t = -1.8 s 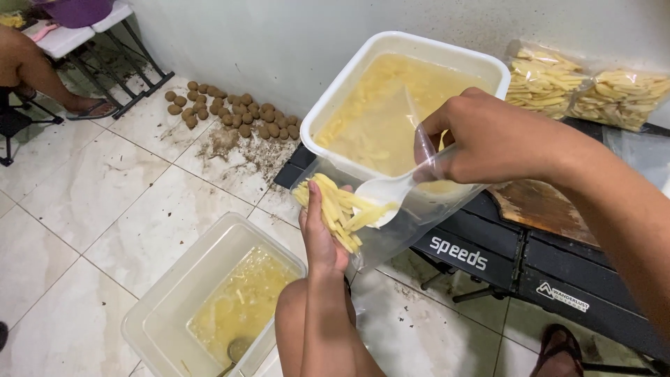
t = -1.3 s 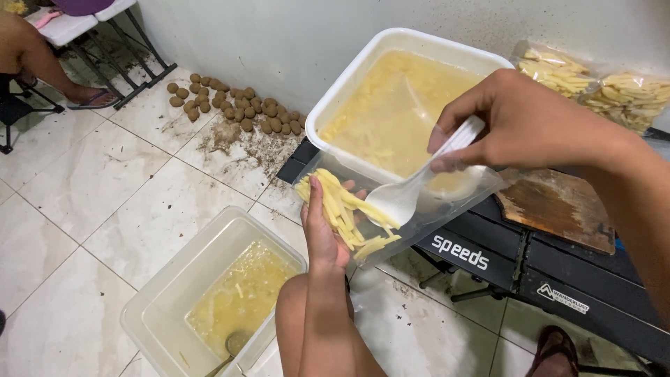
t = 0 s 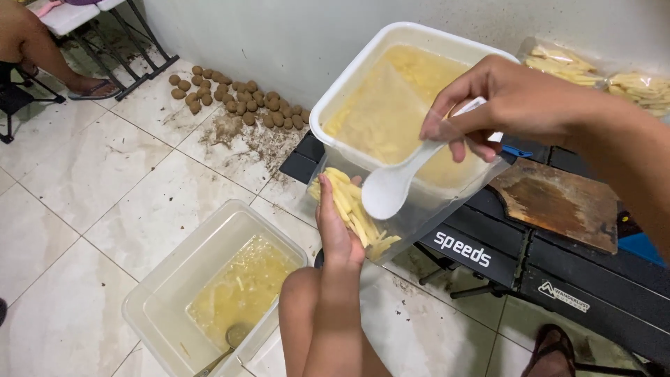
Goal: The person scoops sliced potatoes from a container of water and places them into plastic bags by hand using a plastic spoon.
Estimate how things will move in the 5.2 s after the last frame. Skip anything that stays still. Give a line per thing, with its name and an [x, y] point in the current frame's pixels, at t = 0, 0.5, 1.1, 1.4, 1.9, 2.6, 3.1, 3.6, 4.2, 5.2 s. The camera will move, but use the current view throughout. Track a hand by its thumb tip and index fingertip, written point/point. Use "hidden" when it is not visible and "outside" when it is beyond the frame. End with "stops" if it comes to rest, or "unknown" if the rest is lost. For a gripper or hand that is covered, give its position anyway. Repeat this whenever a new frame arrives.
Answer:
white plastic spoon: [414, 164] [513, 176] [603, 244] [590, 298] [628, 267] [622, 245] [651, 243] outside outside outside
clear plastic bag with potato strips: [393, 176] [467, 200] [608, 240] [636, 260] [616, 251] [606, 243] [606, 243] [569, 220] [618, 224] [636, 248]
left hand: [320, 182]/[347, 175] [372, 176]/[399, 180] [488, 194]/[505, 201] [538, 199]/[546, 210] [534, 193]/[540, 207] [529, 196]/[535, 207] [523, 206]/[535, 213] [484, 206]/[517, 211] [513, 219]/[529, 215] [525, 226]/[567, 221]
right hand: [433, 141]/[439, 152] [596, 137]/[562, 149] outside outside outside outside outside outside outside outside

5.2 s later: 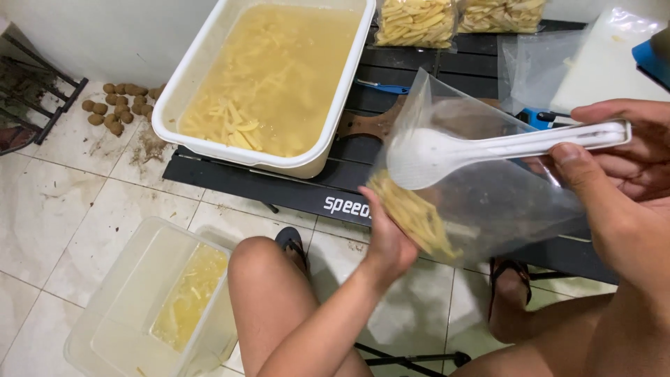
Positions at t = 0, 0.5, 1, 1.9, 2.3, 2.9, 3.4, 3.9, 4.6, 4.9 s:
white plastic spoon: [484, 150] [488, 74] [492, 12] [325, 68] [272, 86] [269, 95] [303, 105] [300, 109] [276, 105] [264, 115]
clear plastic bag with potato strips: [466, 183] [442, 200] [303, 225] [36, 239] [46, 232] [22, 227] [31, 226] [35, 223] [51, 217] [56, 217]
left hand: [360, 190]/[411, 171] [339, 201]/[365, 188] [203, 249]/[245, 197] outside/[32, 214] [11, 269]/[58, 230] outside/[37, 221] outside/[38, 217] outside/[39, 211] outside/[49, 208] outside/[59, 206]

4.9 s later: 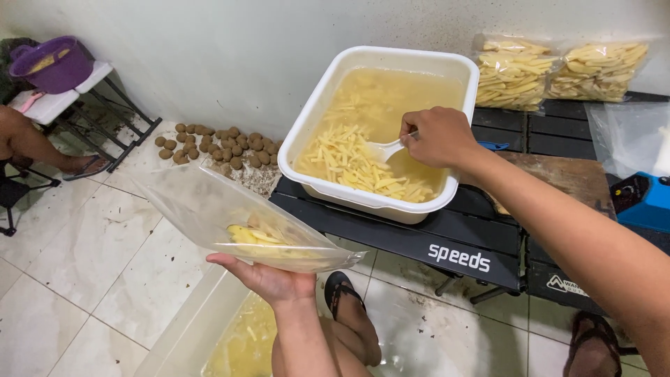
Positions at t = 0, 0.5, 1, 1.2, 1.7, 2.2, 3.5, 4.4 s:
white plastic spoon: [394, 148] [410, 136] [411, 140] [415, 138] [430, 120] [427, 170] [439, 159] [458, 156]
clear plastic bag with potato strips: [239, 225] [238, 224] [247, 220] [247, 220] [249, 220] [253, 217] [297, 204] [320, 202]
spoonful of potato strips: hidden [384, 152] [383, 160] [383, 157] [391, 132] [393, 192] [400, 171] [418, 168]
left hand: [193, 253]/[224, 216] [191, 251]/[223, 215] [201, 249]/[232, 211] [201, 249]/[231, 210] [222, 256]/[233, 207] [207, 245]/[237, 206] [244, 238]/[269, 200] [263, 233]/[285, 200]
right hand: [408, 138]/[413, 141] [436, 124]/[437, 130] [434, 127]/[440, 130] [440, 124]/[445, 125] [459, 114]/[460, 118] [450, 154]/[457, 155] [470, 149]/[472, 150] [490, 147]/[493, 149]

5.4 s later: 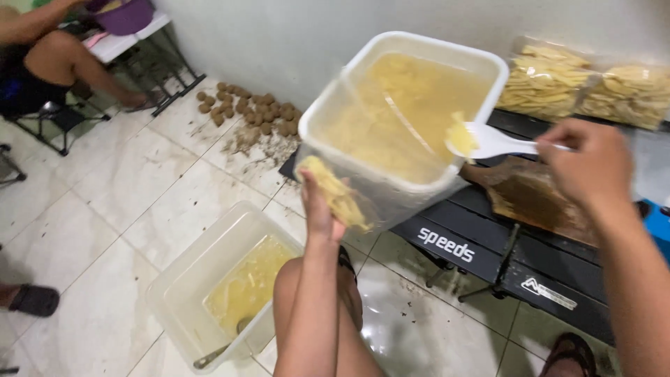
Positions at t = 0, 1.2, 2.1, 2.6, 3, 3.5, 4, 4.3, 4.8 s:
white plastic spoon: [505, 145] outside [570, 274] [551, 285] [562, 266] [559, 277] [573, 273] [597, 272] [604, 248]
clear plastic bag with potato strips: [377, 162] [520, 251] [531, 247] [529, 257] [526, 241] [534, 248] [542, 251] [570, 247] [580, 234]
spoonful of potato strips: [461, 138] [635, 237] [507, 273] [486, 275] [495, 264] [490, 274] [482, 280] [493, 280] [499, 271]
left hand: [305, 173]/[319, 157] [446, 222]/[456, 228] [455, 228]/[460, 224] [463, 226]/[464, 229] [454, 219]/[465, 225] [461, 221]/[469, 226] [465, 223]/[474, 229] [477, 238]/[497, 226] [488, 255]/[488, 204]
right hand: [547, 147]/[543, 150] outside [622, 278]/[607, 267] [586, 311]/[569, 278] [597, 288]/[594, 256] [599, 296]/[596, 272] [608, 291]/[609, 269] outside/[642, 277] outside/[660, 241]

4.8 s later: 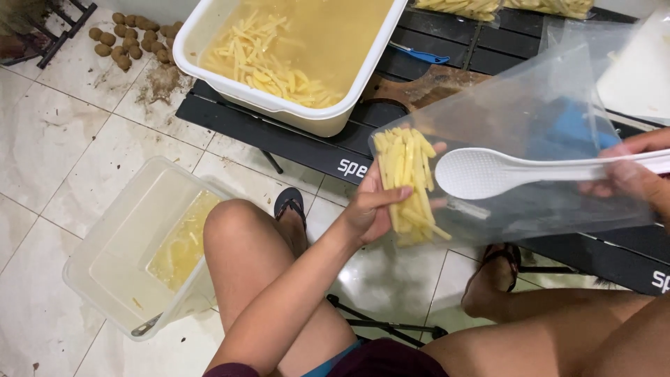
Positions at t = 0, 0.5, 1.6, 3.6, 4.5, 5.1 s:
white plastic spoon: [539, 171] [511, 219] [488, 201] outside [375, 13] [315, 50]
clear plastic bag with potato strips: [502, 162] [503, 187] [485, 171] [176, 105] [80, 114] [83, 110]
spoonful of potato strips: [421, 209] [418, 211] [409, 203] hidden hidden hidden
left hand: [408, 195]/[413, 136] [393, 158]/[431, 148] [366, 163]/[422, 144] [106, 158]/[146, 109] [25, 185]/[75, 125] [26, 170]/[85, 128]
right hand: [619, 170]/[593, 159] [568, 223]/[547, 209] [529, 202]/[516, 195] [515, 30]/outside outside [322, 20]/[344, 38]

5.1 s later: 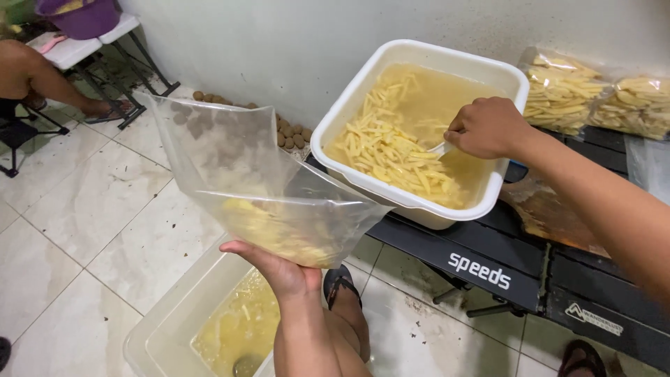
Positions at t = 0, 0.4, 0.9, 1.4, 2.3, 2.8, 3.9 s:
white plastic spoon: [440, 149] [461, 151] [483, 143] [487, 134] [472, 160] [448, 168] [434, 168]
clear plastic bag with potato strips: [260, 188] [259, 189] [278, 181] [289, 180] [298, 183] [301, 179] [302, 176]
left hand: [219, 246]/[241, 201] [231, 238]/[254, 200] [238, 242]/[256, 196] [247, 241]/[265, 195] [257, 235]/[277, 194] [258, 226]/[274, 193] [261, 222]/[277, 193]
right hand: [453, 127]/[471, 143] [479, 128]/[501, 145] [516, 115]/[520, 114] [525, 106]/[530, 107] [505, 136]/[507, 134] [477, 147]/[494, 167] [466, 154]/[472, 168]

